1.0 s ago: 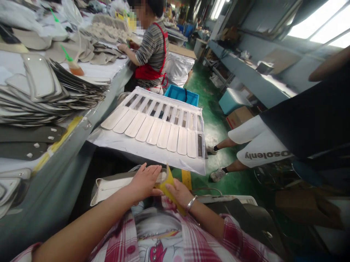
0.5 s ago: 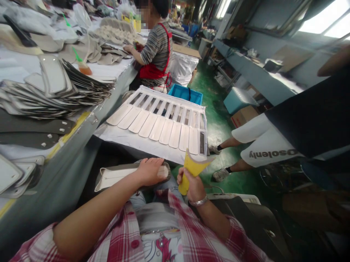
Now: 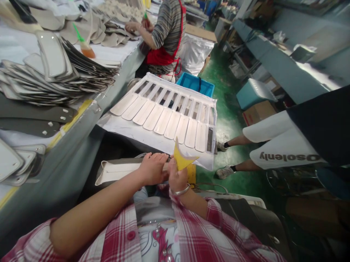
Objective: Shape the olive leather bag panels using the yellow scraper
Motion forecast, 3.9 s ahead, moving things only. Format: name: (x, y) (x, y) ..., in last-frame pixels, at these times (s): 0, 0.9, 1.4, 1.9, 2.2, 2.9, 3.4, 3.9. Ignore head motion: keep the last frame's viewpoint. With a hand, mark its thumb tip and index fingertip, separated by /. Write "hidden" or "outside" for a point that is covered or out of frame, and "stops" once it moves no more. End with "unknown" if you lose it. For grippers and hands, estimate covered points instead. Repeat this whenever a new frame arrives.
yellow plastic scraper: (181, 162) (187, 151) (190, 146) (157, 151) (141, 157) (104, 149) (102, 151) (111, 154)
olive leather bag body with white base: (130, 172) (130, 172) (131, 172) (133, 176) (135, 174) (133, 171) (142, 174) (140, 170)
left hand: (168, 171)/(170, 156) (170, 178)/(171, 157) (169, 181)/(170, 157) (105, 167)/(112, 154) (89, 168)/(104, 159) (81, 165)/(102, 164) (97, 178)/(107, 178) (95, 172)/(105, 167)

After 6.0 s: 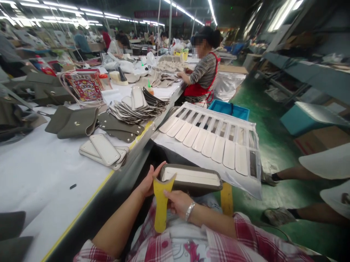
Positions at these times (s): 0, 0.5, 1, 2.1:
yellow plastic scraper: (162, 199) (165, 193) hidden (210, 194)
left hand: (153, 164)/(166, 163) (161, 162)/(168, 163) (175, 168)/(172, 161) (162, 176)/(162, 167)
right hand: (162, 190)/(162, 198) (167, 184)/(163, 193) unknown

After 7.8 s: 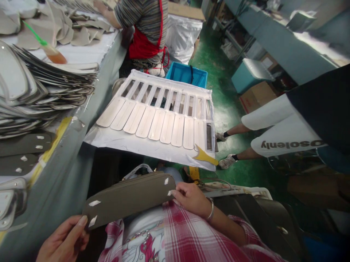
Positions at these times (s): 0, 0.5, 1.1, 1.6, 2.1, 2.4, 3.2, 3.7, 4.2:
olive studded base panel with white backing: (130, 199) (131, 198) (139, 194) (132, 197) (131, 196) (127, 199) (133, 199) (132, 197) (120, 200)
right hand: (173, 192)/(179, 199) (174, 188)/(180, 197) (171, 189)/(178, 197) (167, 189)/(177, 197) (164, 189)/(175, 197) (170, 188)/(177, 197) (175, 189)/(179, 196) (173, 186)/(181, 193) (141, 202)/(141, 176)

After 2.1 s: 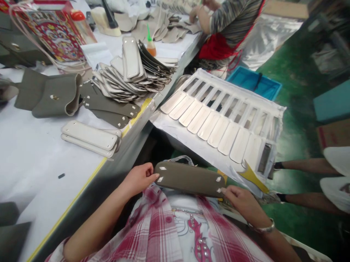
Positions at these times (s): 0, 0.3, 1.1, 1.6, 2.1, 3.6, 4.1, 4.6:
olive studded base panel with white backing: (190, 179) (187, 180) (191, 182) (190, 180) (189, 177) (187, 178) (187, 181) (197, 187)
left hand: (156, 175)/(150, 178) (204, 193)/(212, 171) (221, 198)/(226, 178) (220, 200)/(229, 185) (165, 168)/(159, 166) (157, 174)/(152, 169) (181, 191)/(185, 169) (190, 182)/(191, 160)
right hand: (220, 188)/(228, 200) (225, 190)/(228, 201) (228, 193)/(230, 201) (225, 190)/(232, 200) (205, 188)/(210, 167) (166, 191)/(165, 163) (191, 196)/(191, 169) (212, 168)/(207, 154)

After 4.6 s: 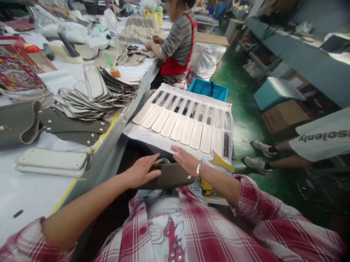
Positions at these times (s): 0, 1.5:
left hand: (159, 173)/(159, 155) (181, 184)/(186, 156)
right hand: (173, 155)/(171, 146) (202, 173)/(194, 172)

